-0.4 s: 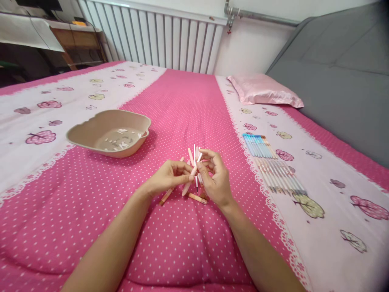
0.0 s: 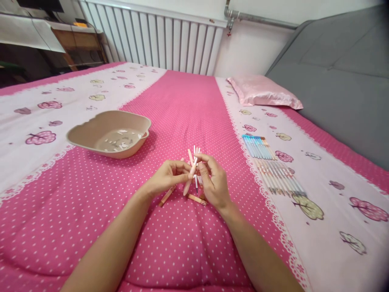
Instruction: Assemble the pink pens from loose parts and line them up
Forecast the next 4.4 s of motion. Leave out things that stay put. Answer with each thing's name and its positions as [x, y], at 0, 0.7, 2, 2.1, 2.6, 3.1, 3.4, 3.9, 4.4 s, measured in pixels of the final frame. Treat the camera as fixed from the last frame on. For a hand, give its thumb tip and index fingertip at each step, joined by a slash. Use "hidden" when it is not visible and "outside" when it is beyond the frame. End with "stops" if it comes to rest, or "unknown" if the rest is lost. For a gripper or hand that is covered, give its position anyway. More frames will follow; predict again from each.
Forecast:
pink pen body with white refill: [190, 176] [185, 162] [185, 162] [185, 161] [188, 165] stops
peach-pink pen barrel piece: [197, 199] [197, 199] [197, 188] [201, 186] [212, 162] [213, 167] [214, 161] [213, 154] [212, 153]
left hand: [196, 177]/[198, 177] [191, 164]/[190, 163] [190, 164]/[189, 160] [191, 164]/[189, 161] [193, 167]/[192, 164] [194, 168]/[192, 164] [194, 168]/[192, 165] [194, 168]/[192, 165] [195, 170]/[194, 168]
right hand: [200, 165]/[195, 156] [199, 183]/[204, 176] [196, 189]/[198, 193] [198, 185]/[199, 189] [214, 162]/[212, 158] [213, 168]/[212, 170] [212, 165]/[211, 167] [213, 156]/[213, 150] [216, 155]/[217, 149]

